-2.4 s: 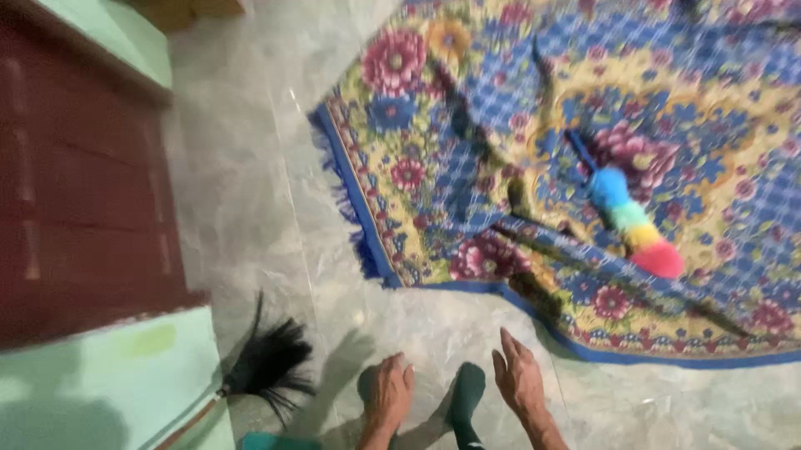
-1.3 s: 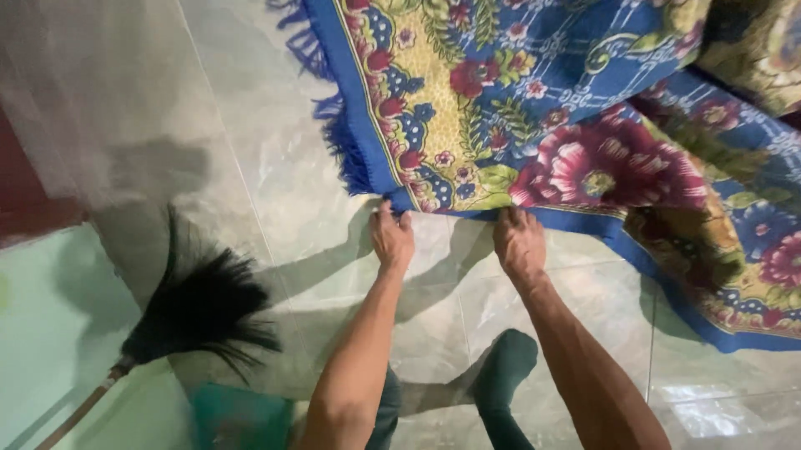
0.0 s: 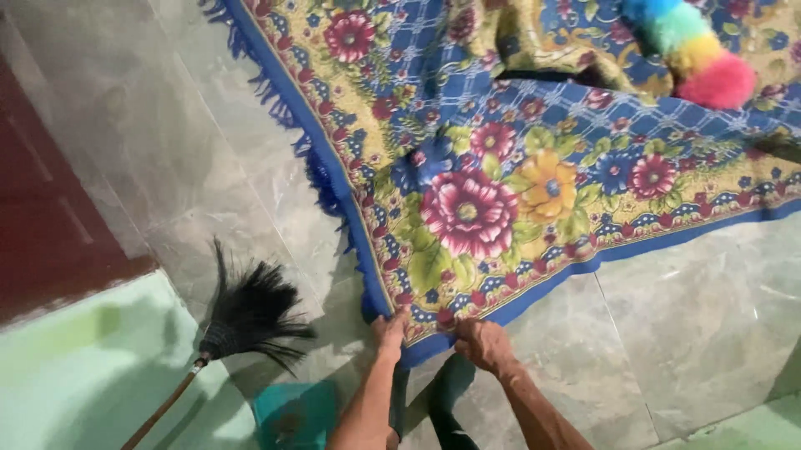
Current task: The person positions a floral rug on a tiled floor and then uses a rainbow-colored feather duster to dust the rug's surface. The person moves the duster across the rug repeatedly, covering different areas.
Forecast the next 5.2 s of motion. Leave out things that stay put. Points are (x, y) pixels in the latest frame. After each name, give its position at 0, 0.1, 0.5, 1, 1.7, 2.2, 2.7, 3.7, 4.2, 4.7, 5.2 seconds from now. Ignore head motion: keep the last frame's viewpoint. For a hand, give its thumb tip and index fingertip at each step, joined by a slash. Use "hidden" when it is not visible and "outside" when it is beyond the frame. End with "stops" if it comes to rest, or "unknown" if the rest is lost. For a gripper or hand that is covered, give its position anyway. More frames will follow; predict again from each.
blue and yellow floral rug: (526, 119) (544, 121) (573, 120) (550, 128) (607, 94) outside stops
left hand: (407, 304)/(391, 311) (408, 312)/(397, 317) (411, 328)/(401, 338) (419, 345)/(398, 349) (434, 347)/(420, 343) (365, 358)/(347, 346) (230, 310)/(219, 283) outside outside outside outside
right hand: (459, 343)/(458, 334) (463, 348)/(463, 338) (464, 367)/(459, 356) (480, 358)/(486, 350) (502, 356)/(497, 353) (498, 387)/(489, 371) (473, 303)/(470, 280) (399, 70)/(429, 40) outside outside outside

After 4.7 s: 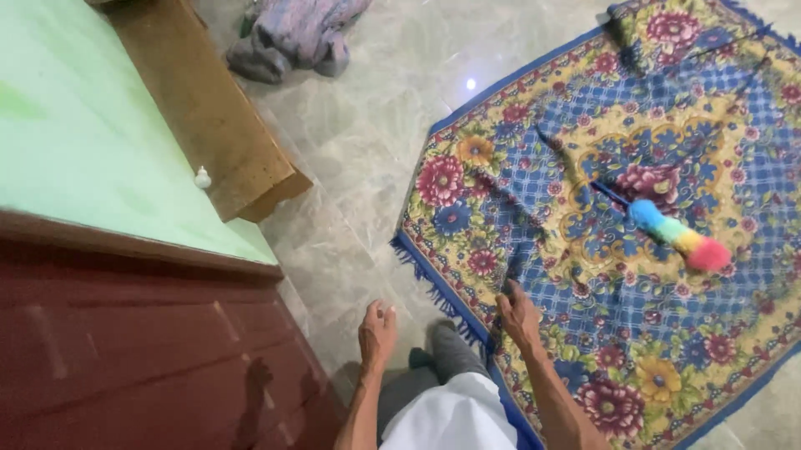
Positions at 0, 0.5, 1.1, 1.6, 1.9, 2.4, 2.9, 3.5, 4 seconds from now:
blue and yellow floral rug: (645, 184) (645, 184) (645, 184) (645, 184) (645, 184) (645, 184) (645, 184) (500, 181) (508, 183)
left hand: (392, 308)/(379, 299) (375, 289)/(365, 280) (333, 261)/(329, 254) (313, 259)/(312, 249) (316, 259)/(314, 251) (361, 247)/(358, 247) (411, 226)/(412, 227) (424, 200)/(425, 209) (432, 192)/(438, 206)
right hand: (499, 296)/(508, 279) (466, 286)/(477, 268) (418, 276)/(435, 268) (390, 287)/(412, 287) (386, 287)/(403, 287) (397, 262)/(412, 261) (424, 203)/(436, 199) (437, 188)/(447, 185) (466, 195)/(464, 196)

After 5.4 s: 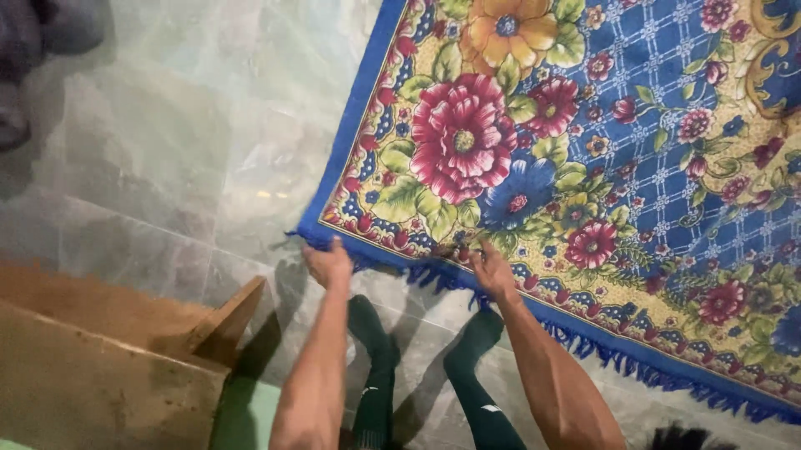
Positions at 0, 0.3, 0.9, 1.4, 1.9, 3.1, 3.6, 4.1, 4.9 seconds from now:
blue and yellow floral rug: (601, 162) (614, 159) (657, 134) (715, 120) (737, 208) (694, 76) stops
left hand: (334, 233)/(305, 241) (441, 268)/(428, 230) (497, 244)/(528, 205) (497, 254)/(531, 217) (481, 328)/(500, 286) outside outside outside outside
right hand: (469, 251)/(471, 239) (508, 266)/(529, 239) (572, 245)/(607, 193) (585, 253)/(616, 200) (571, 328)/(602, 280) outside outside outside outside

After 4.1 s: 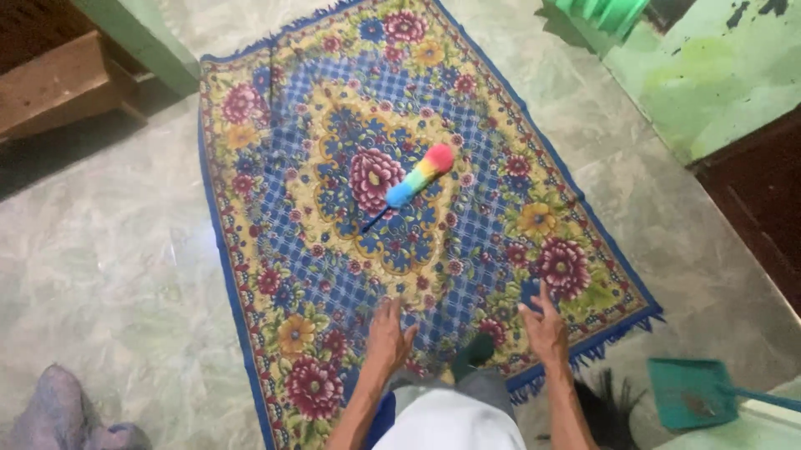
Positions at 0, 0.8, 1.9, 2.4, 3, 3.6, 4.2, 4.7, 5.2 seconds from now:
left hand: (415, 325)/(397, 295) (500, 236)/(477, 215) (549, 110)/(526, 98) (570, 60)/(542, 51) outside outside outside outside outside
right hand: (520, 308)/(546, 280) (557, 232)/(564, 211) (608, 81)/(605, 76) (625, 25)/(620, 28) outside outside outside outside outside

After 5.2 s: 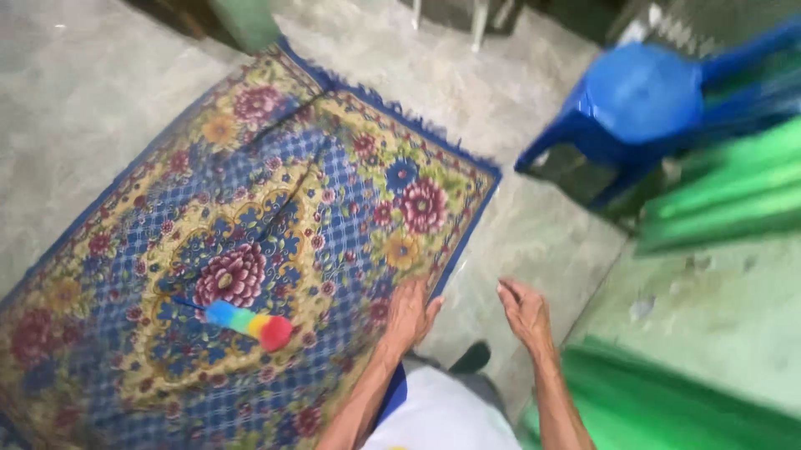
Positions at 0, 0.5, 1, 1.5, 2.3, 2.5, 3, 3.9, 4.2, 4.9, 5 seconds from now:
blue and yellow floral rug: (230, 278) (230, 278) (230, 278) (230, 278) (230, 278) (230, 278) (366, 276) (371, 268) (370, 264) (336, 263) (327, 261)
left hand: (440, 303)/(424, 276) (462, 295)/(436, 272) (476, 270)/(449, 251) (477, 260)/(450, 247) (458, 268)/(439, 259) (452, 271)/(433, 258) (447, 276)/(425, 261) (455, 285)/(433, 267) (462, 283)/(437, 267) (445, 265)/(433, 271) (442, 265)/(430, 269)
right hand: (502, 285)/(502, 275) (513, 261)/(512, 249) (516, 236)/(516, 216) (508, 224)/(504, 197) (467, 247)/(462, 228) (459, 251)/(454, 233) (447, 254)/(440, 236) (457, 262)/(448, 246) (461, 262)/(452, 245) (460, 258)/(454, 243) (458, 254)/(452, 238)

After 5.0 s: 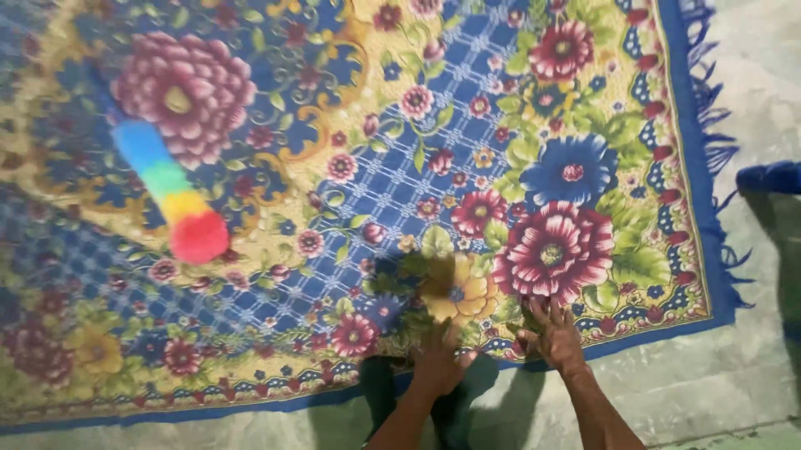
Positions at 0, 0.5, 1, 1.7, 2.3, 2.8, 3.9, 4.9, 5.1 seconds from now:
blue and yellow floral rug: (307, 181) (137, 99) stops
left hand: (474, 355)/(453, 326) (415, 419)/(388, 362) outside outside outside outside outside outside outside
right hand: (517, 336)/(530, 297) (540, 385)/(572, 327) outside outside unknown

